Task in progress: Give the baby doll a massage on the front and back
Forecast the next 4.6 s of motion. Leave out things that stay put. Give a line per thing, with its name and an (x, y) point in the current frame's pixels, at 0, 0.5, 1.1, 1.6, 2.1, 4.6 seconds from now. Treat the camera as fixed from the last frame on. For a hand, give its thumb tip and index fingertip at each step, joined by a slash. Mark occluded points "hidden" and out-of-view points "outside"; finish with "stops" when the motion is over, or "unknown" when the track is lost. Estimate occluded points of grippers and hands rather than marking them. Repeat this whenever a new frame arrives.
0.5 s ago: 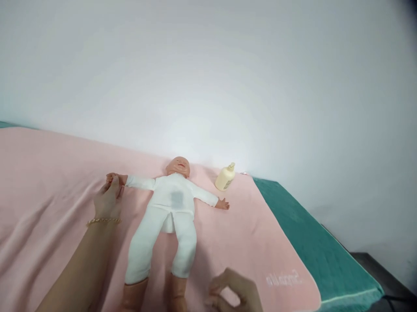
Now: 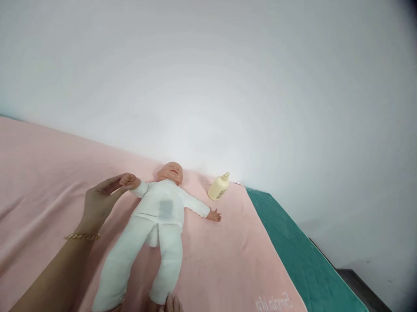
left hand: (130, 186)/(127, 177) (146, 204)/(145, 192) (141, 188)/(137, 182) (99, 187)/(102, 183) (103, 181)/(104, 178) (105, 180)/(104, 179)

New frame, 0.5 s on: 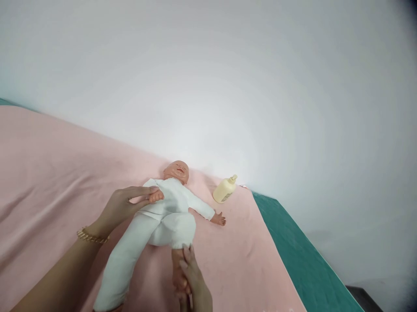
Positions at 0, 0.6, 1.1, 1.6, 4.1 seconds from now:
left hand: (151, 203)/(150, 190) (147, 186)/(144, 179) (106, 181)/(109, 178) (111, 176)/(111, 173) (112, 175)/(111, 174)

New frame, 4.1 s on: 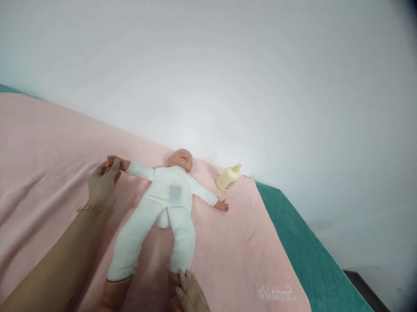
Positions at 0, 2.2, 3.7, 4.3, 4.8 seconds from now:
left hand: (118, 162)/(117, 161) (121, 160)/(116, 154) (118, 161)/(116, 158) (116, 161)/(121, 163) (153, 172)/(149, 165)

